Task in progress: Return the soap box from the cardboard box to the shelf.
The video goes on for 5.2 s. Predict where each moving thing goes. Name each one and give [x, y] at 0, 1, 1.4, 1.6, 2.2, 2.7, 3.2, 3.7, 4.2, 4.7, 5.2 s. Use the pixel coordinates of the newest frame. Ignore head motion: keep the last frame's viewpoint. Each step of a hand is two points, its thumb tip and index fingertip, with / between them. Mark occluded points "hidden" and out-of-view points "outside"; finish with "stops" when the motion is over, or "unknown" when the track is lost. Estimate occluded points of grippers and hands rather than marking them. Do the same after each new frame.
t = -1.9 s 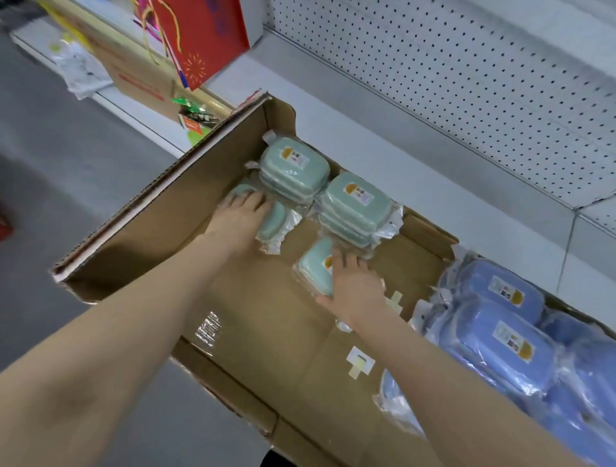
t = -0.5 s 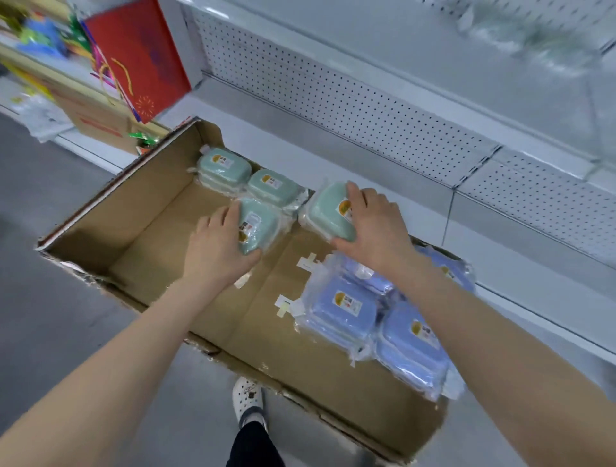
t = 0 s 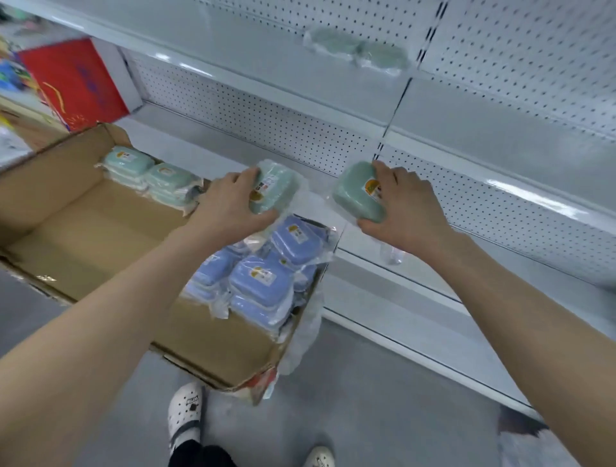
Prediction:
green soap box: [270, 189] [332, 67] [341, 31] [339, 35] [345, 31] [345, 29] [338, 25] stops
green soap box: [361, 193] [435, 79] [415, 48] [408, 37] [382, 34] stops
left hand: [278, 210]/[258, 168] [339, 81]/[335, 39] [344, 33]/[344, 4] [333, 24]/[349, 7] [345, 37]/[348, 15] [344, 34]/[349, 12] [344, 43]/[348, 23] [287, 138]/[289, 119] [198, 222]/[198, 205] [114, 180]/[118, 157] [119, 174]/[132, 151]
right hand: [362, 219]/[377, 164] [425, 104]/[444, 61] [410, 69]/[420, 36] [404, 55]/[410, 28] [388, 47]/[385, 30] [387, 39]/[383, 31] [392, 47]/[396, 37] [343, 131]/[345, 111] [266, 207]/[268, 193] [175, 188]/[178, 169] [156, 182]/[169, 157]

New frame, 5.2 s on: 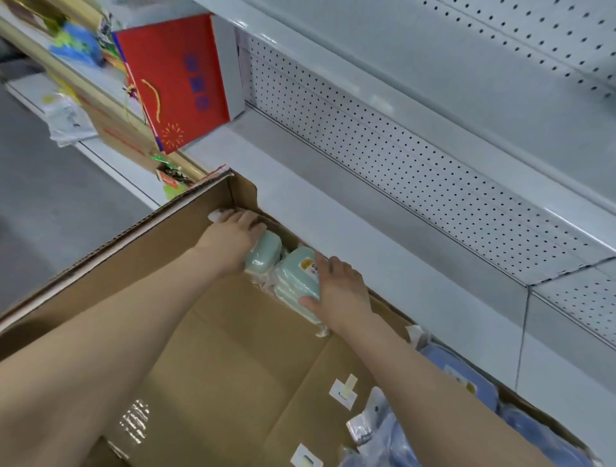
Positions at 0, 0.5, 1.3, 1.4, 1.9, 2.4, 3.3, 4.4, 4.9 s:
green soap box: [256, 246] [258, 267] outside outside outside outside outside outside outside
green soap box: [303, 271] [339, 288] outside outside outside outside outside outside outside
left hand: [240, 259]/[262, 222] [259, 310]/[258, 251] outside outside outside outside outside outside outside
right hand: [300, 293]/[320, 249] [344, 319]/[359, 262] outside outside outside outside outside outside outside/[535, 460]

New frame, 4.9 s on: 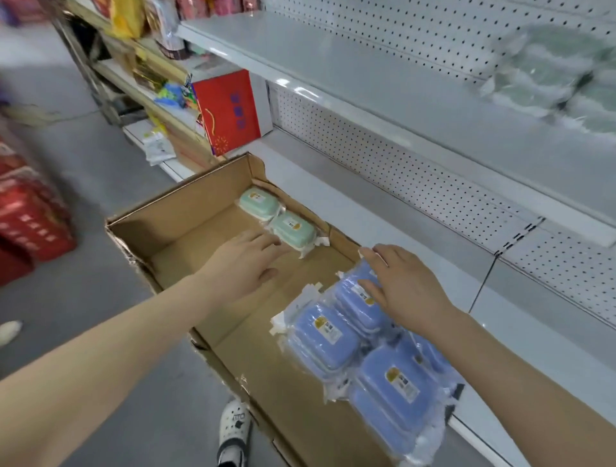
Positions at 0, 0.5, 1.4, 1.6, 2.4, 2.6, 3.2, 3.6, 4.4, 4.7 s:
green soap box: [259, 203] [251, 190] [236, 225] [233, 229] [269, 214] [324, 222] [510, 167] [578, 63] [607, 14] [604, 18]
green soap box: [294, 229] [295, 234] [298, 251] [297, 251] [344, 221] [419, 223] outside outside outside outside
left hand: [272, 278]/[282, 251] [238, 217]/[249, 196] [244, 259]/[246, 249] [237, 253]/[243, 224] [273, 235]/[256, 200] [333, 239]/[309, 200] [501, 196]/[495, 139] [552, 90]/[580, 28] [567, 19]/outside [564, 31]/[610, 1]
right hand: [365, 277]/[372, 258] [285, 233]/[292, 208] [283, 248]/[299, 220] [284, 248]/[296, 218] [337, 235]/[354, 196] [423, 252]/[446, 203] outside outside outside outside

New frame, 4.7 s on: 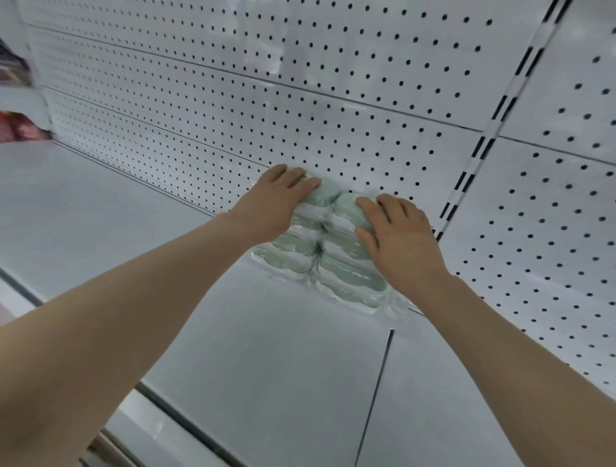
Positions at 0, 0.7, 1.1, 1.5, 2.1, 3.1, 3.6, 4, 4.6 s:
green soap box: [313, 192] [298, 187] stops
green soap box: [360, 212] [374, 215] stops
blue soap box: outside outside outside outside outside outside outside outside [483, 365]
left hand: [281, 201]/[313, 177] [230, 274]/[246, 235] outside outside outside outside outside outside [474, 381]/[479, 348]
right hand: [363, 226]/[369, 203] [341, 296]/[358, 252] outside outside outside outside outside outside outside

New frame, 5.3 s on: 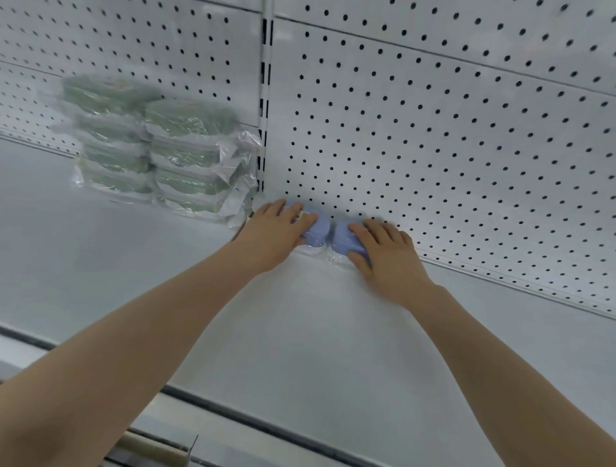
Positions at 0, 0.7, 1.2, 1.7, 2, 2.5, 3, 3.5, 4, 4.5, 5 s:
blue soap box: [306, 228] [294, 232] stops
blue soap box: [354, 239] [359, 251] stops
blue soap box: outside outside outside outside outside outside outside outside [141, 302] [310, 202] [308, 204]
blue soap box: outside outside outside outside outside outside outside outside [353, 321] [423, 247] [359, 218]
left hand: [304, 233]/[309, 209] [223, 309]/[232, 281] outside outside outside outside outside outside [166, 331]/[153, 239] [309, 214]/[316, 182] [298, 224]/[310, 191]
right hand: [354, 252]/[357, 233] [322, 311]/[335, 271] outside outside outside outside outside outside [330, 350]/[383, 280] [409, 268]/[435, 222] [357, 234]/[362, 212]

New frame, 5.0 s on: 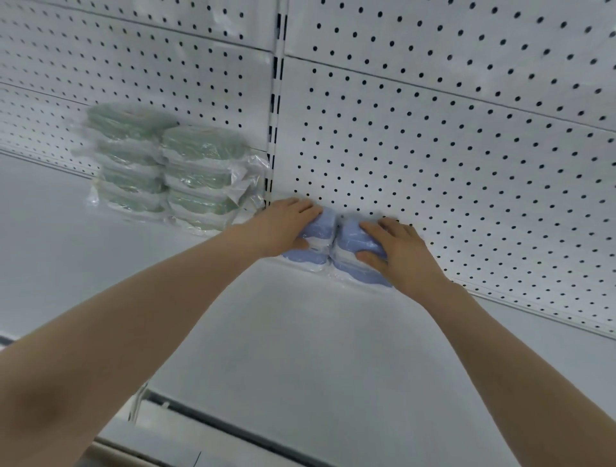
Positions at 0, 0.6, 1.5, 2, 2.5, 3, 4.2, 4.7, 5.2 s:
blue soap box: [363, 238] [357, 241] hidden hidden hidden hidden [364, 253] stops
blue soap box: outside outside outside outside outside outside [235, 262] [318, 210] [324, 206]
blue soap box: outside outside outside outside outside outside [407, 292] [396, 218] [374, 217]
left hand: [304, 243]/[315, 212] [295, 255]/[305, 222] outside outside outside outside [241, 271]/[250, 202] [298, 218]/[325, 191] [308, 217]/[324, 192]
right hand: [360, 253]/[365, 232] [363, 255]/[373, 235] outside outside outside outside [390, 322]/[421, 265] [391, 242]/[399, 198] [376, 230]/[367, 208]

